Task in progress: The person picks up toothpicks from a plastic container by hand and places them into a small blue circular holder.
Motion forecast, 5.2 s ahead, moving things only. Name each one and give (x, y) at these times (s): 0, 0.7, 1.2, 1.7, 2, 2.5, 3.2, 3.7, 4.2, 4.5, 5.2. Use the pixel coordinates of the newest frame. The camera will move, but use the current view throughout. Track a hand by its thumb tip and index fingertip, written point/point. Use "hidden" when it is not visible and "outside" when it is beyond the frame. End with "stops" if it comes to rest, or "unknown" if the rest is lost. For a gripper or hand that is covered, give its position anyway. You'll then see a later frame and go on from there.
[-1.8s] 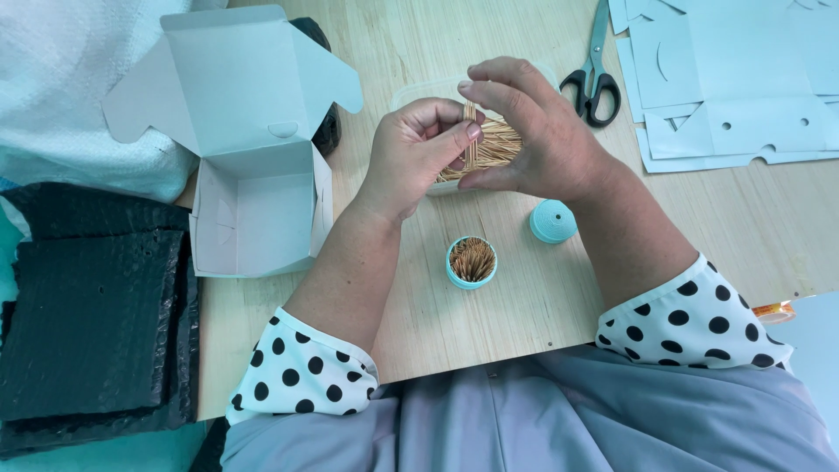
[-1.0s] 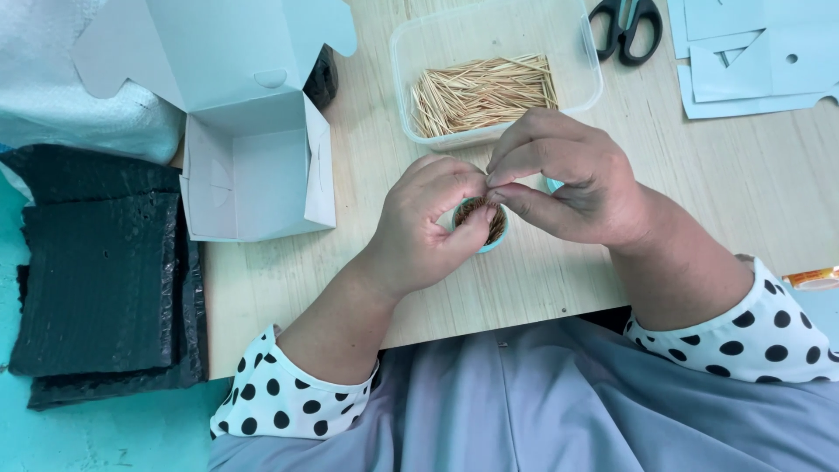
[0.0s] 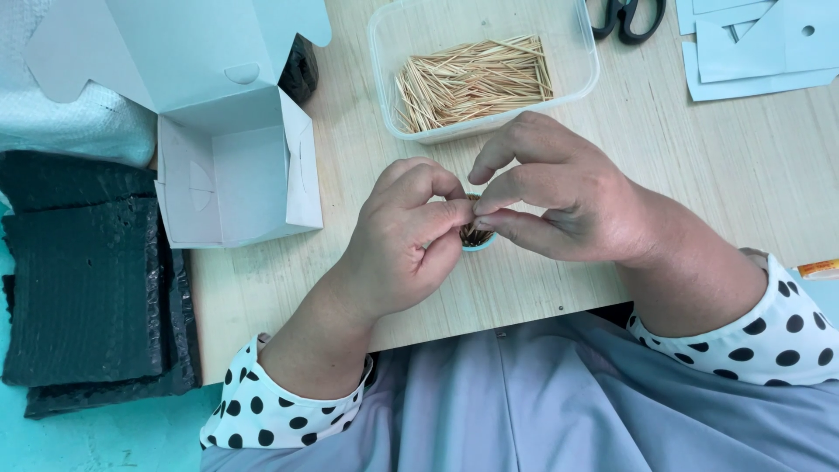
small bunch of wooden toothpicks: hidden hidden hidden hidden hidden hidden hidden hidden (491, 29) (491, 41) (461, 49)
left hand: (450, 212)/(479, 221) (429, 199)/(463, 203) (445, 203)/(470, 217) (454, 201)/(472, 219) (452, 204)/(469, 217) (446, 147)/(484, 145) (439, 95)/(459, 104) (458, 83)/(440, 112) (436, 60)/(463, 47) (480, 62)/(482, 51) (476, 52)/(460, 82)
right hand: (479, 215)/(482, 217) (474, 209)/(469, 209) (530, 185)/(477, 215) (531, 191)/(481, 229) (540, 183)/(486, 219) (537, 64)/(501, 80) (508, 91)/(516, 92) (498, 86)/(501, 81) (502, 27)/(500, 31) (483, 21)/(489, 27) outside/(477, 7)

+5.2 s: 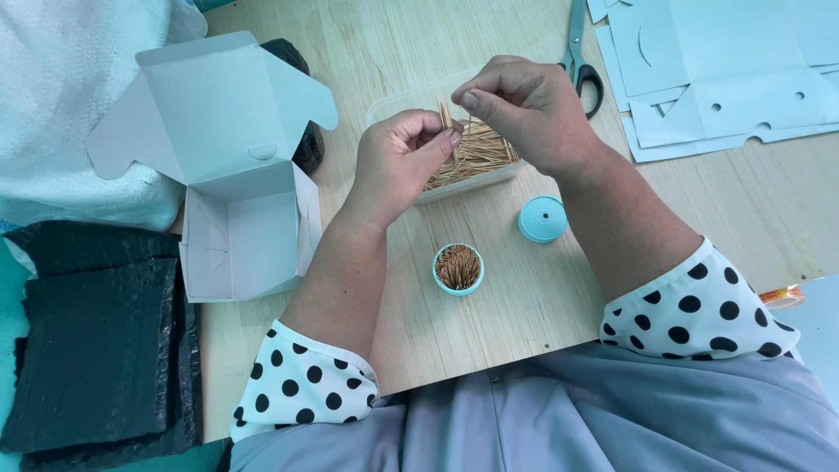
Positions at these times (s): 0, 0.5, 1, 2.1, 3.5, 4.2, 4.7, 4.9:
small bunch of wooden toothpicks: (447, 130) (442, 127) (441, 129) (474, 227) hidden hidden hidden hidden
left hand: (459, 132)/(448, 154) (451, 133)/(448, 137) (451, 133)/(453, 136) (483, 231)/(487, 235) (425, 237)/(452, 246) (441, 240)/(454, 249) stops
right hand: (466, 96)/(458, 100) (435, 190)/(431, 72) (435, 188)/(429, 85) (481, 217)/(479, 220) (492, 221)/(463, 239) (499, 225)/(465, 255) (505, 228)/(464, 261) (498, 214)/(460, 239)

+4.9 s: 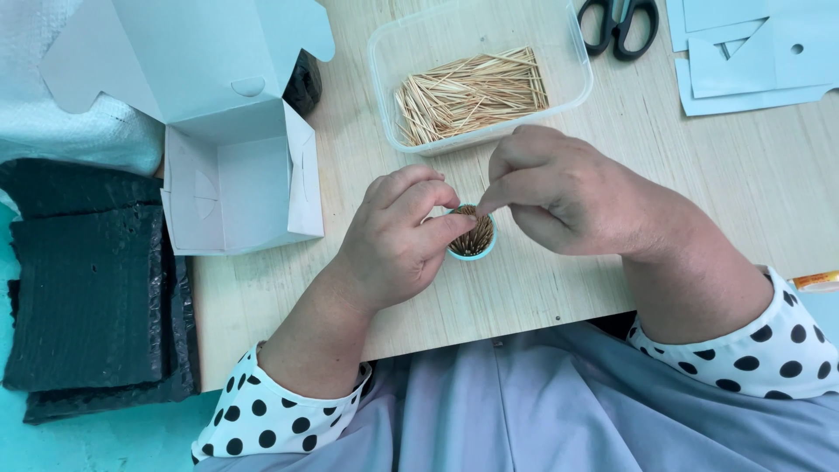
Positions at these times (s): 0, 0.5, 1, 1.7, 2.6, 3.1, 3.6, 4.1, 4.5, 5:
small bunch of wooden toothpicks: hidden hidden hidden hidden (465, 52) (467, 53) (481, 46) (476, 42) (472, 52) (456, 56)
left hand: (449, 211)/(470, 220) (410, 186)/(442, 184) (457, 97)/(474, 97) (465, 109)/(463, 123) (450, 62)/(443, 61) (450, 58)/(454, 66) (487, 74)/(474, 83) (474, 72)/(467, 92) (481, 68)/(470, 84) (468, 57)/(457, 73)
right hand: (521, 184)/(476, 212) (535, 110)/(501, 119) (504, 77)/(492, 83) (501, 92)/(501, 105) (497, 53)/(492, 57) (489, 47)/(476, 54) (477, 37)/(470, 38) (489, 24)/(477, 2) (482, 37)/(476, 27) (433, 108)/(434, 10)

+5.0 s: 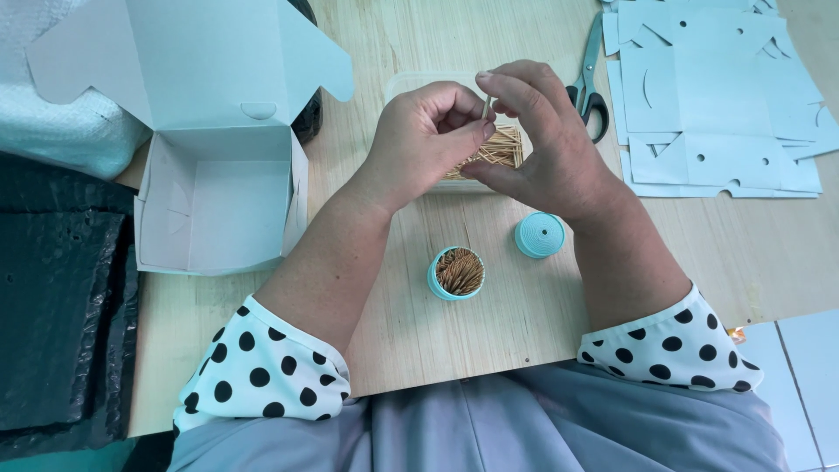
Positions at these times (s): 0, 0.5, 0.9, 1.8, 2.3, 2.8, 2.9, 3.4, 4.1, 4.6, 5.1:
small bunch of wooden toothpicks: (484, 121) (489, 208) (473, 260) hidden hidden hidden hidden hidden hidden hidden hidden
left hand: (492, 123)/(483, 135) (490, 215)/(482, 224) (451, 253)/(469, 261) (459, 270)/(464, 278) (445, 258)/(463, 267) (469, 298)/(478, 232) (466, 292)/(477, 233) (466, 292)/(478, 237) (464, 295)/(479, 235) (462, 288)/(478, 231) (465, 288)/(479, 233)
right hand: (453, 160)/(481, 83) (495, 200)/(494, 199) (480, 247)/(477, 251) (502, 235)/(468, 256) (502, 220)/(474, 232) (499, 240)/(500, 250) (493, 239)/(500, 253) (497, 241)/(503, 256) (501, 250)/(496, 250) (497, 257)/(500, 253) (497, 243)/(501, 244)

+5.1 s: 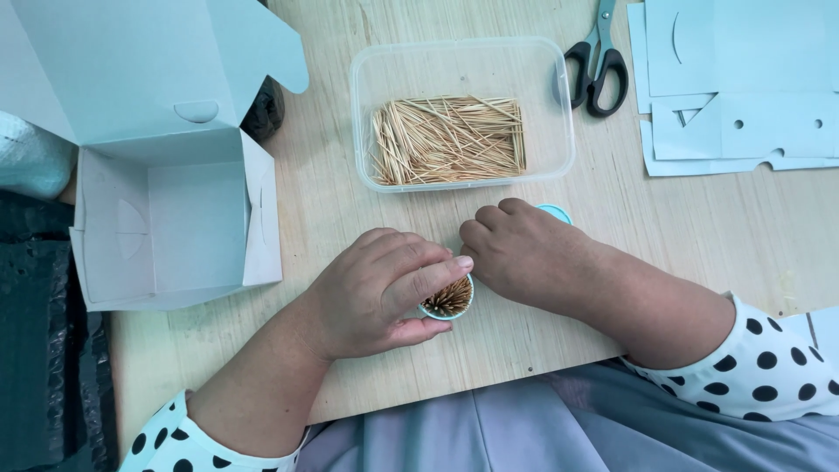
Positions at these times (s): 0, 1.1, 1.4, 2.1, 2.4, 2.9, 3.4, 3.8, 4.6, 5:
small bunch of wooden toothpicks: hidden hidden hidden hidden hidden hidden (454, 138) (465, 133) (484, 169) (484, 171)
left hand: (457, 323)/(471, 265) (401, 267)/(391, 220) (376, 231)/(380, 228) (404, 145)/(403, 167) (402, 151)/(402, 167) (403, 156)/(407, 166) (423, 151)/(420, 163) (468, 146)/(471, 141) (502, 163)/(494, 153) (503, 163)/(497, 148)
right hand: (496, 255)/(500, 254) (462, 211)/(481, 214) (459, 180)/(459, 182) (492, 146)/(484, 148) (491, 150)/(487, 153) (484, 160)/(480, 150) (470, 142)/(467, 129) (473, 184)/(477, 113) (465, 211)/(485, 112) (464, 221)/(484, 113)

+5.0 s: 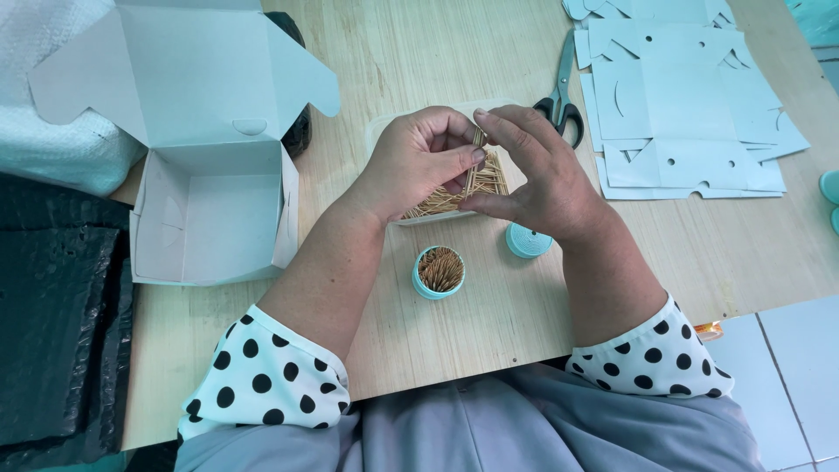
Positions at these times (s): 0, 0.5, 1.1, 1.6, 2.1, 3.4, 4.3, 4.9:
small bunch of wooden toothpicks: (473, 160) (478, 161) (499, 166) (463, 243) (438, 253) hidden hidden hidden
left hand: (487, 153)/(482, 144) (489, 157)/(485, 145) (502, 172)/(502, 172) (416, 251)/(459, 244) (416, 244)/(436, 254) (433, 244)/(420, 258) (419, 182)/(443, 185) (430, 181)/(418, 194)
right hand: (457, 201)/(473, 108) (460, 210)/(490, 107) (499, 151)/(504, 152) (470, 239)/(473, 243) (446, 246)/(449, 251) (476, 239)/(444, 252) (477, 149)/(448, 156) (458, 167)/(452, 172)

